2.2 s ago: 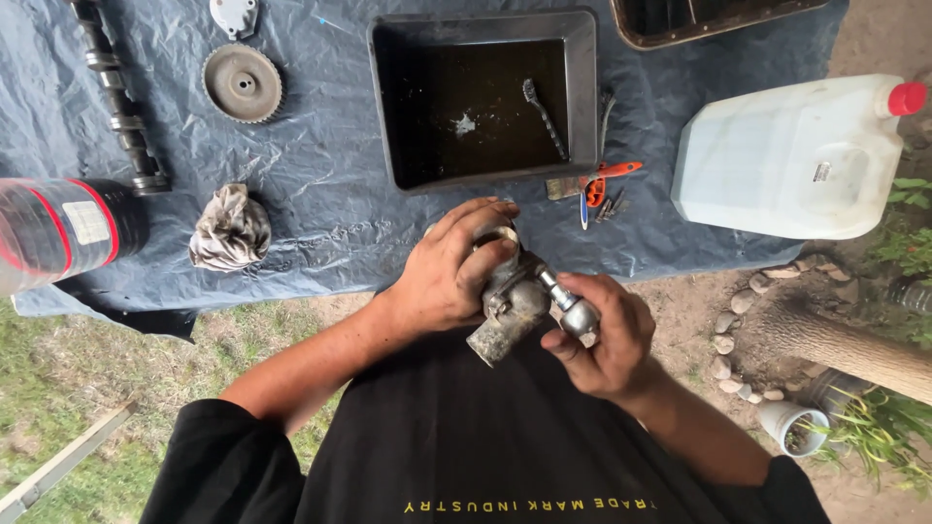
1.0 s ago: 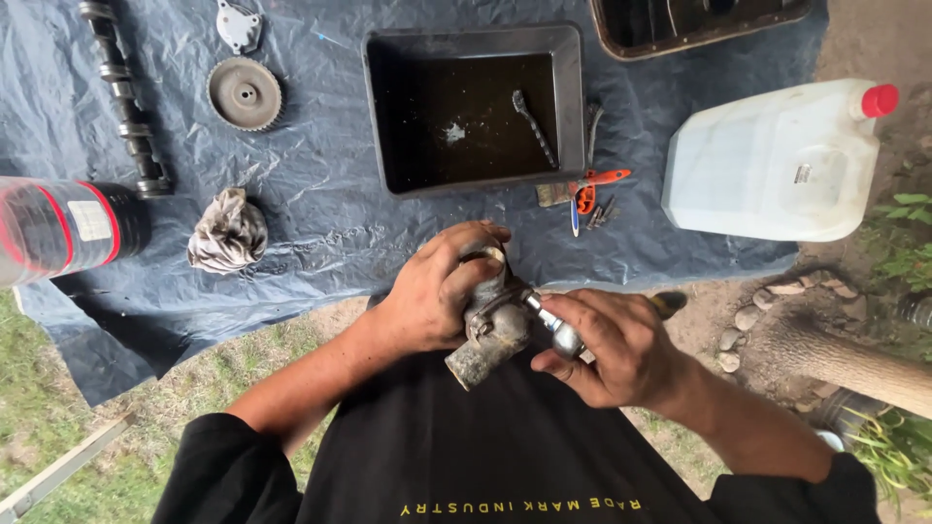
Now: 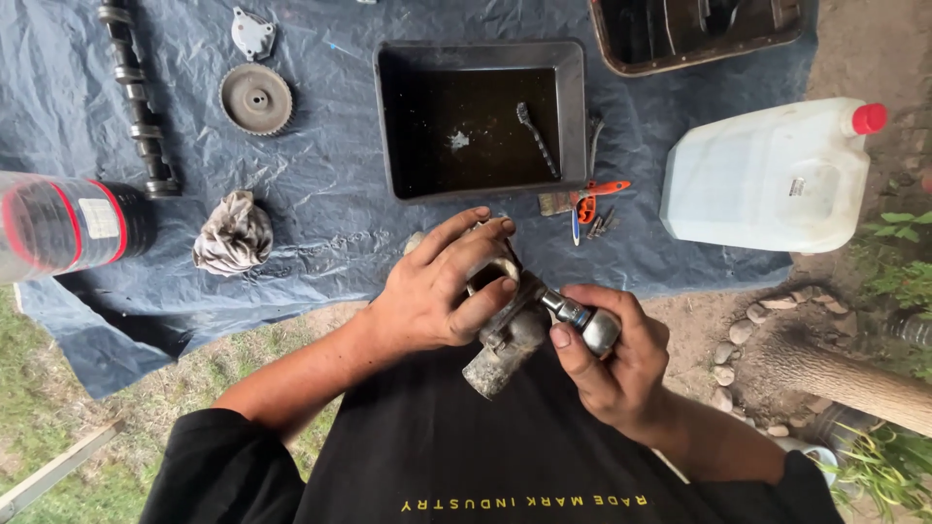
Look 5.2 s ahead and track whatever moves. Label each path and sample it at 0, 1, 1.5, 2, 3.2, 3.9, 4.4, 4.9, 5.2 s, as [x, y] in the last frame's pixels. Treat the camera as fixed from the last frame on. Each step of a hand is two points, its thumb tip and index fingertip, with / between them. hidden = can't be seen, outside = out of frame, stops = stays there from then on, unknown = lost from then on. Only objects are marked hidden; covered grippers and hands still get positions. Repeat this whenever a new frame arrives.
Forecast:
gray metal thermostat housing: [510, 317] [504, 328] [483, 317] [457, 322] [466, 308] [461, 298] [459, 291] [469, 294] [474, 303]
ratchet wrench with yellow and black handle: [612, 357] [615, 348] [583, 330] [604, 297] [682, 286] [638, 282] [682, 225] [601, 291] [590, 297]
left hand: [498, 278]/[504, 284] [495, 296]/[506, 289] [487, 279]/[481, 268] [484, 307]/[473, 240] [488, 386]/[488, 214] [490, 286]/[453, 223] [478, 278]/[472, 207] [480, 241]/[458, 219] [447, 229]/[461, 233]
right hand: [562, 328]/[568, 294] [579, 308]/[572, 292] [549, 305]/[555, 277] [574, 300]/[556, 270] [565, 325]/[555, 310] [530, 294]/[539, 272] [545, 277]/[539, 266] [547, 286]/[564, 256] [576, 312]/[559, 255]

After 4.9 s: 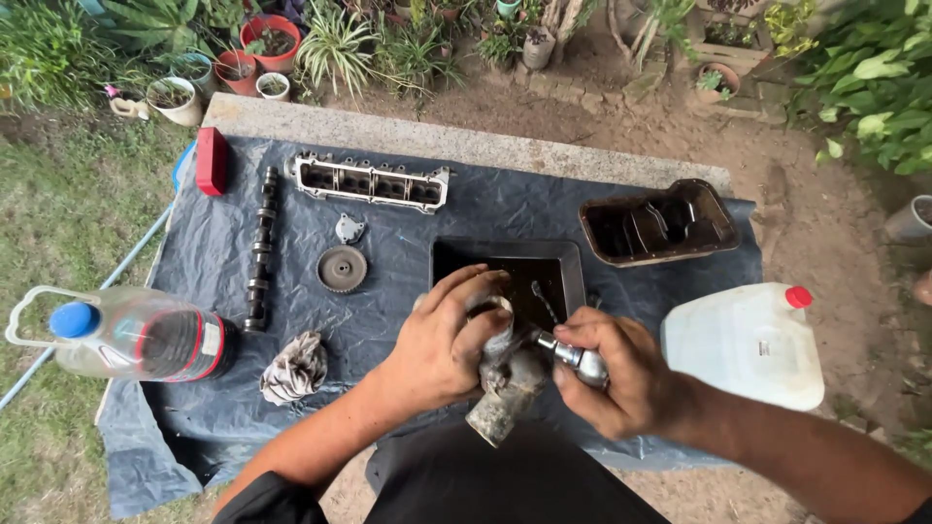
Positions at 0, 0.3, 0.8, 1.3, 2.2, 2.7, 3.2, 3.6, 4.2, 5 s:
gray metal thermostat housing: [504, 367] [509, 368] [507, 360] [506, 349] [497, 333] [507, 331] [517, 340] [519, 337] [516, 378] [504, 353]
ratchet wrench with yellow and black handle: [594, 370] [587, 374] [583, 359] [576, 347] [564, 335] [586, 338] [601, 328] [568, 347] [574, 353] [541, 331]
left hand: [512, 333]/[499, 313] [492, 320]/[502, 318] [491, 310]/[504, 312] [499, 304]/[508, 286] [501, 303]/[502, 275] [519, 346]/[516, 272] [507, 378]/[521, 286] [508, 363]/[522, 271] [491, 409]/[518, 307] [484, 392]/[495, 294]
right hand: [558, 369]/[566, 342] [578, 383]/[564, 346] [592, 361]/[572, 331] [580, 349]/[558, 324] [555, 331]/[537, 310] [565, 361]/[548, 336] [551, 369]/[534, 343] [561, 345]/[545, 326] [552, 379]/[536, 358] [539, 307]/[527, 311]

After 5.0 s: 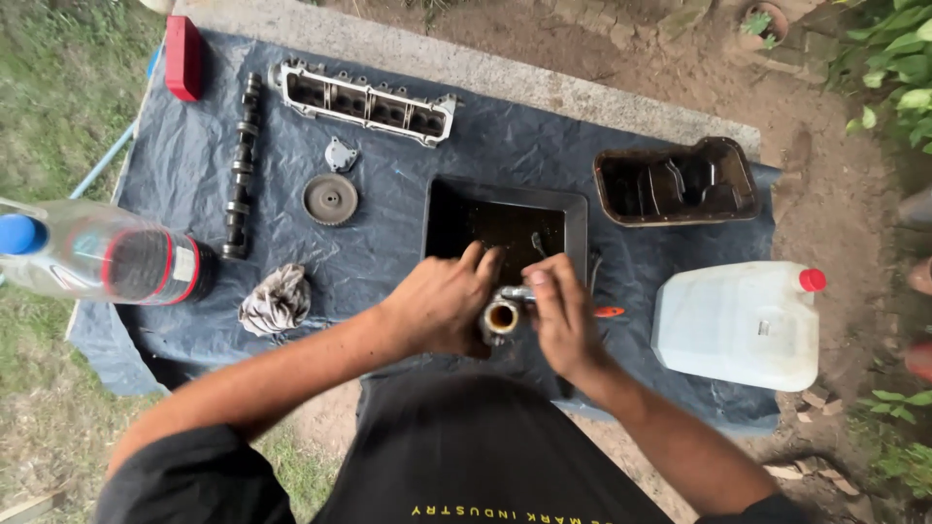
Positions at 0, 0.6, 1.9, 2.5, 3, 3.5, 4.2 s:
gray metal thermostat housing: [498, 314] [396, 328] [369, 314] [367, 311] [368, 314] [365, 310] [361, 308]
ratchet wrench with yellow and black handle: [542, 297] [450, 348] [413, 333] [399, 314] [400, 317] [406, 312] [388, 276]
left hand: [473, 352]/[495, 250] [405, 357]/[398, 294] [371, 338]/[343, 281] [367, 330]/[339, 284] [376, 338]/[339, 286] [373, 337]/[336, 283] [349, 314]/[332, 280]
right hand: [543, 273]/[528, 274] [401, 280]/[408, 291] [404, 346]/[398, 308] [385, 326]/[391, 304] [397, 336]/[398, 307] [404, 331]/[398, 303] [378, 291]/[385, 288]

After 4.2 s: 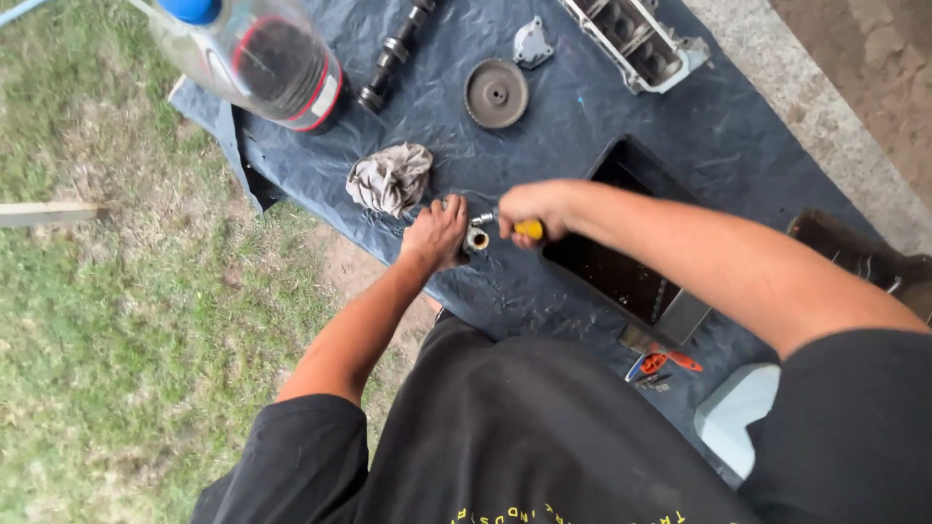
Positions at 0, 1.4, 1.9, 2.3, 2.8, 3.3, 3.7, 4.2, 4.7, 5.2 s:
gray metal thermostat housing: [473, 239] [472, 240] [468, 229] [465, 227] [467, 226] stops
ratchet wrench with yellow and black handle: [518, 224] [522, 264] [512, 260] [506, 259] [504, 259] [500, 258] [493, 258] [510, 240] [507, 248] [501, 249]
left hand: [458, 237]/[462, 196] [459, 260]/[462, 198] [454, 243]/[459, 184] [452, 239]/[457, 181] [460, 251]/[458, 180] [457, 247]/[458, 179] [456, 244]/[463, 180] [459, 247]/[459, 178] [459, 249]/[458, 177] [453, 227]/[463, 177]
right hand: [500, 233]/[508, 234] [511, 278]/[514, 246] [508, 271]/[512, 240] [498, 271]/[505, 238] [494, 278]/[505, 239] [497, 287]/[506, 241] [485, 285]/[498, 246] [497, 259]/[490, 244] [495, 257]/[504, 227] [498, 282]/[502, 237]

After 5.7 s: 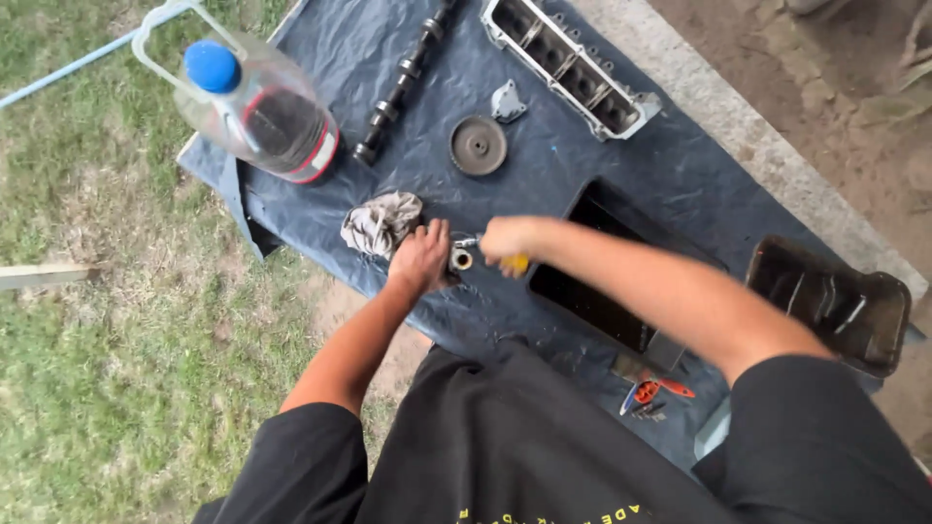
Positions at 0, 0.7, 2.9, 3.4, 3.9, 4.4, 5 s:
gray metal thermostat housing: [457, 259] [456, 260] [463, 261] [461, 257] [466, 262] [454, 260] [514, 297]
ratchet wrench with yellow and black handle: [501, 252] [489, 280] [504, 276] [504, 276] [495, 288] [509, 279] [572, 339]
left hand: [443, 261]/[447, 217] [447, 280]/[444, 220] [456, 284]/[444, 219] [460, 285]/[447, 220] [459, 287]/[451, 222] [460, 284]/[441, 220] [517, 333]/[506, 244]
right hand: [500, 276]/[495, 276] [469, 289]/[473, 259] [501, 277]/[503, 262] [491, 279]/[491, 255] [489, 307]/[493, 271] [488, 231]/[485, 236] [542, 269]/[540, 258]

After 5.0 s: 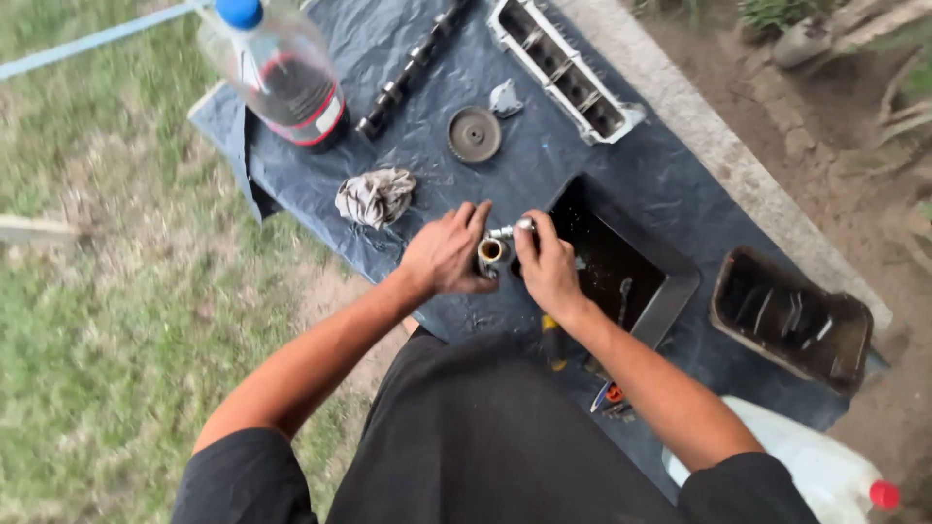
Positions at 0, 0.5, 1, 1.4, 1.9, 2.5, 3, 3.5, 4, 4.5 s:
gray metal thermostat housing: [491, 255] [567, 322] [624, 345] [643, 352] [644, 390] [652, 381] [668, 339] [666, 340] [655, 340] [619, 365]
ratchet wrench with yellow and black handle: [543, 298] [633, 335] [676, 462] [716, 466] [736, 447] [683, 442] [680, 435] [687, 416] [754, 401] [565, 355]
left hand: [491, 290]/[487, 203] [565, 368]/[607, 279] [605, 377]/[669, 283] [619, 383]/[704, 301] [626, 401]/[732, 338] [615, 399]/[726, 352] [624, 381]/[714, 314] [633, 384]/[706, 309] [620, 380]/[695, 318] [604, 400]/[650, 335]
right hand: [519, 226]/[519, 219] [607, 325]/[627, 289] [697, 353]/[694, 332] [712, 384]/[720, 350] [708, 439]/[729, 401] [687, 414]/[719, 367] [715, 368]/[735, 338] [713, 364]/[749, 333] [715, 389]/[757, 361] [544, 346]/[545, 335]

